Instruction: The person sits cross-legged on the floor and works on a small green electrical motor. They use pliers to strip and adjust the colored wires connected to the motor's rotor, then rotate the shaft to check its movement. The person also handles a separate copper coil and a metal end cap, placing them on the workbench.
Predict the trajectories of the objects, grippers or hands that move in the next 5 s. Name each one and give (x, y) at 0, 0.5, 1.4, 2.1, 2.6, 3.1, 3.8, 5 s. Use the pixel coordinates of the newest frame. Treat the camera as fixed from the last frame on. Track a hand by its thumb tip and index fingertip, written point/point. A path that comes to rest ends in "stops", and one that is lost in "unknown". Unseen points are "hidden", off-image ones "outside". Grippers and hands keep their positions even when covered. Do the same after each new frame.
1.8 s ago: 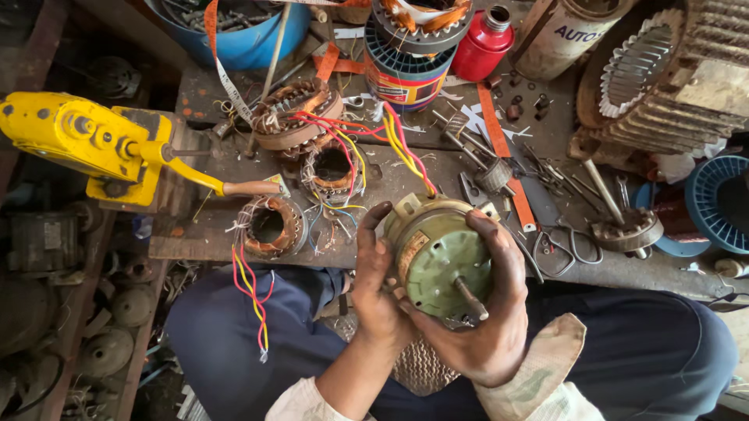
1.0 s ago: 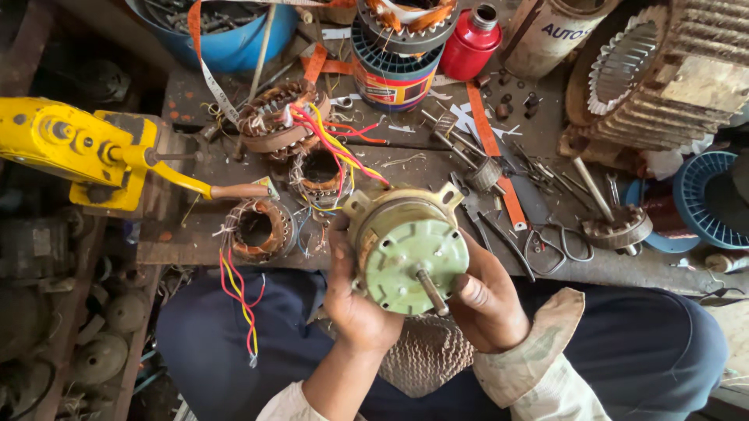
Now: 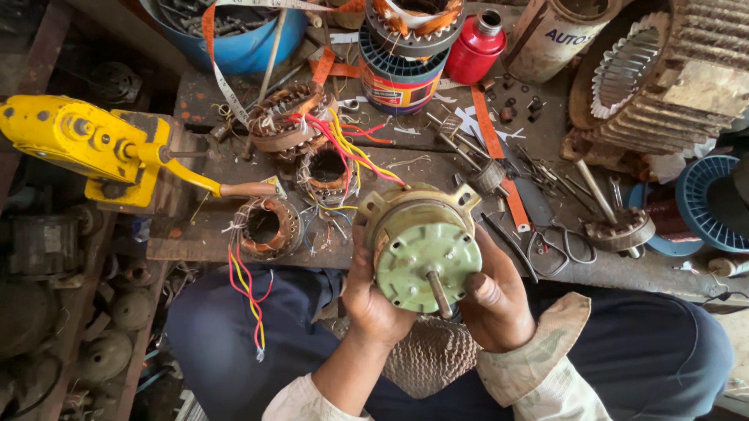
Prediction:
green electric motor with wires: (421, 251) (426, 250) (435, 259) (438, 261) (456, 247) (423, 237) (390, 232) (400, 228)
left hand: (358, 251)/(381, 198) (366, 253)/(384, 196) (365, 250)/(411, 203) (369, 253)/(385, 196) (451, 288)/(418, 195) (416, 254)/(403, 199) (382, 248)/(364, 202) (412, 252)/(364, 194)
right hand: (482, 287)/(448, 212) (491, 286)/(449, 215) (408, 298)/(500, 250) (486, 298)/(471, 212) (486, 273)/(476, 213) (523, 243)/(484, 203) (471, 226)/(483, 235) (465, 253)/(474, 248)

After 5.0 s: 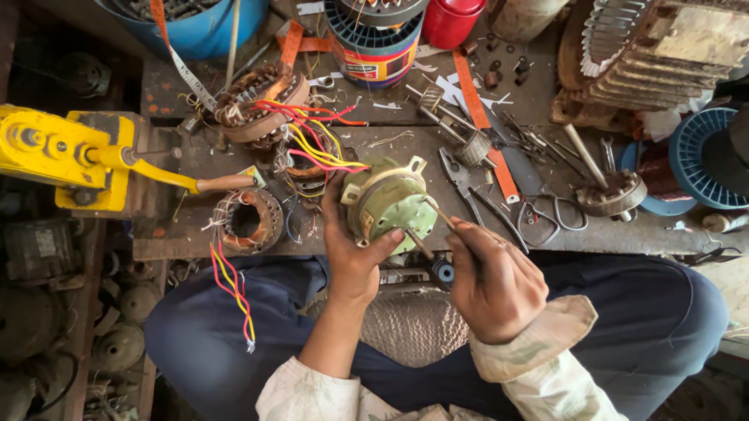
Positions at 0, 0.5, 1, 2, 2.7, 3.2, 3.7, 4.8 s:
green electric motor with wires: (389, 207) (397, 209) (418, 229) (424, 227) (436, 232) (401, 226) (400, 221) (423, 225)
metal pliers: (467, 192) (467, 192) (467, 192) (467, 192) (471, 192) (473, 192) (582, 198) (454, 297)
long thin bolt: (441, 215) (447, 217) hidden hidden (490, 262) hidden hidden hidden
left hand: (402, 233)/(348, 172) (414, 243)/(357, 179) (447, 256)/(389, 236) (440, 262)/(383, 237) (457, 277)/(389, 196) (375, 231)/(382, 199) (390, 223)/(386, 193) (407, 220)/(409, 201)
right hand: (458, 233)/(467, 228) (442, 222)/(452, 212) (480, 226)/(464, 234) (496, 257)/(467, 226) (495, 274)/(484, 199) (476, 229)/(502, 189) (517, 264)/(535, 214) (478, 312)/(490, 288)

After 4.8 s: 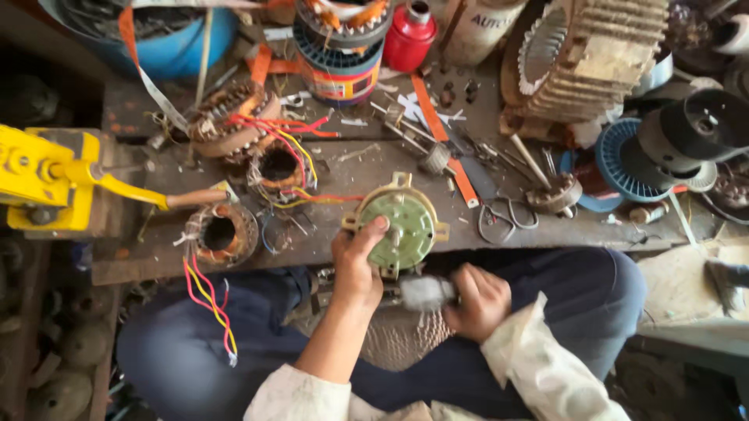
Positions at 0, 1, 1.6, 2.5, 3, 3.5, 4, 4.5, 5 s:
green electric motor with wires: (397, 226) (375, 207) (380, 206) (379, 199) (368, 201) (368, 204) (371, 205) stops
metal pliers: (428, 292) (432, 212) (434, 209) (437, 203) stops
left hand: (382, 221)/(382, 205) (394, 225)/(351, 177) (366, 255)/(376, 154) (358, 160)/(364, 148) (333, 166)/(350, 158) (328, 170)/(353, 163) (373, 189)/(367, 178) stops
right hand: (451, 306)/(459, 282) (452, 254)/(449, 205) (410, 184)/(394, 155) (496, 222)/(501, 215) (482, 190)/(494, 196) (492, 207)/(501, 200) (491, 193)/(497, 191) (422, 216)/(417, 211) (410, 214)/(411, 204)

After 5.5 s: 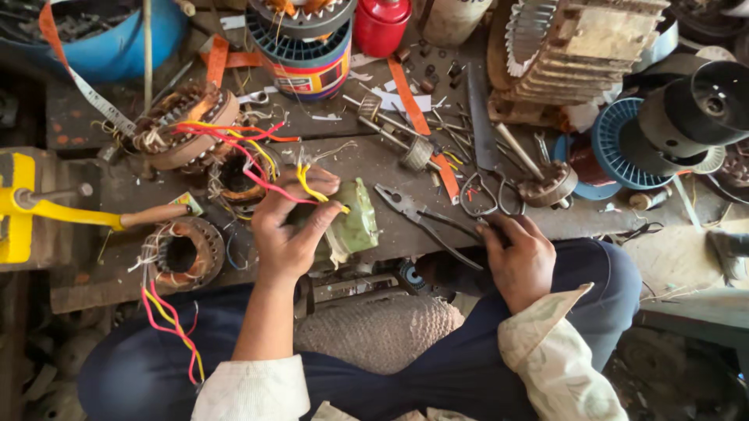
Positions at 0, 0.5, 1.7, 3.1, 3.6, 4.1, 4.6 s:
green electric motor with wires: (344, 220) (337, 220) (337, 225) (336, 224) (333, 225) (329, 224) (328, 233)
left hand: (337, 203)/(328, 190) (325, 202)/(325, 194) (325, 202)/(325, 195) (298, 197)/(323, 195) (295, 198)/(324, 199) (283, 201)/(321, 199) (280, 203)/(322, 197)
right hand: (480, 224)/(487, 214) (471, 219)/(478, 215) (384, 235)/(384, 210) (378, 271)/(385, 264) (394, 236)/(386, 227) (402, 243)/(397, 236) (398, 248)/(384, 217)

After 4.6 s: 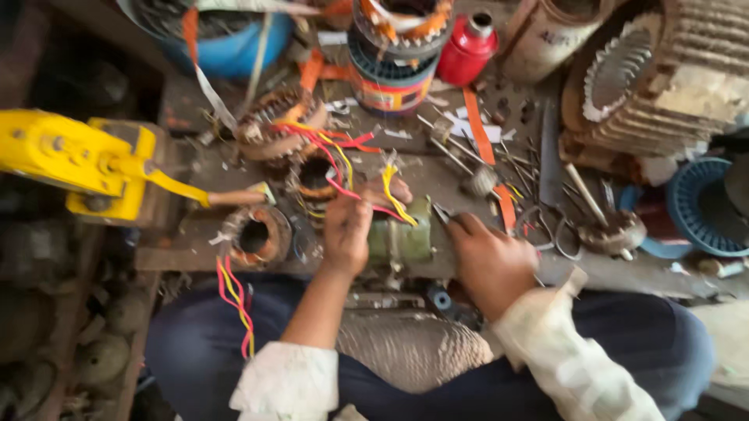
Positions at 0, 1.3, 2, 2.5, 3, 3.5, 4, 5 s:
green electric motor with wires: (398, 234) (404, 230) (411, 221) (441, 236) (424, 223) (366, 237) (374, 238) (388, 243)
long thin bolt: hidden hidden hidden hidden (554, 155) (494, 217) (479, 219) (476, 230)
left hand: (363, 198)/(396, 199) (366, 199)/(395, 195) (447, 248)/(380, 178) (466, 267)/(421, 178) (423, 236)/(386, 158) (356, 218)/(401, 194) (355, 230)/(400, 195) (351, 222)/(407, 199)
right hand: (456, 262)/(448, 229) (429, 245)/(439, 239) (509, 156)/(514, 149) (580, 120)/(596, 117) (606, 147)/(600, 138) (561, 217)/(560, 207) (534, 220)/(540, 210) (495, 238)/(506, 227)

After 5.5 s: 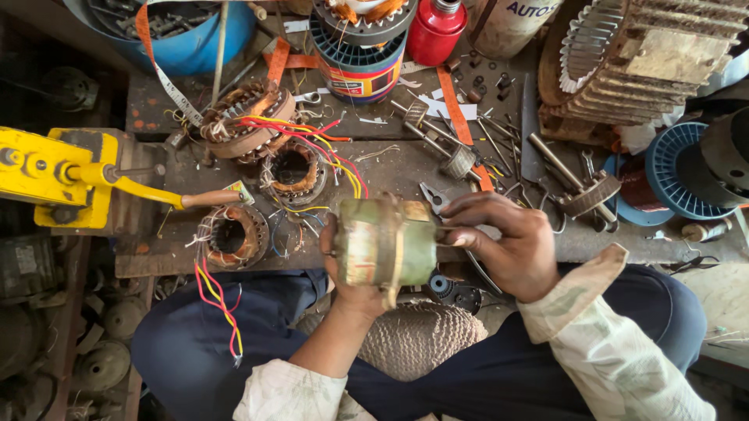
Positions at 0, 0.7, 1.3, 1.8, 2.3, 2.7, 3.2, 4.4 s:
green electric motor with wires: (384, 243) (415, 220) (411, 230) (407, 203) (412, 204) (389, 210) (395, 214) (398, 211)
left hand: (325, 219)/(380, 201) (406, 246)/(384, 173) (421, 287)/(393, 175) (425, 234)/(381, 157) (431, 236)/(388, 164) (412, 236)/(369, 168) (417, 244)/(372, 164) (419, 243)/(376, 165)
right hand: (451, 239)/(456, 225) (415, 263)/(437, 177) (421, 274)/(404, 176) (514, 208)/(518, 201) (508, 206)/(521, 203) (477, 212)/(489, 206) (444, 229)/(446, 215) (438, 218)/(442, 219)

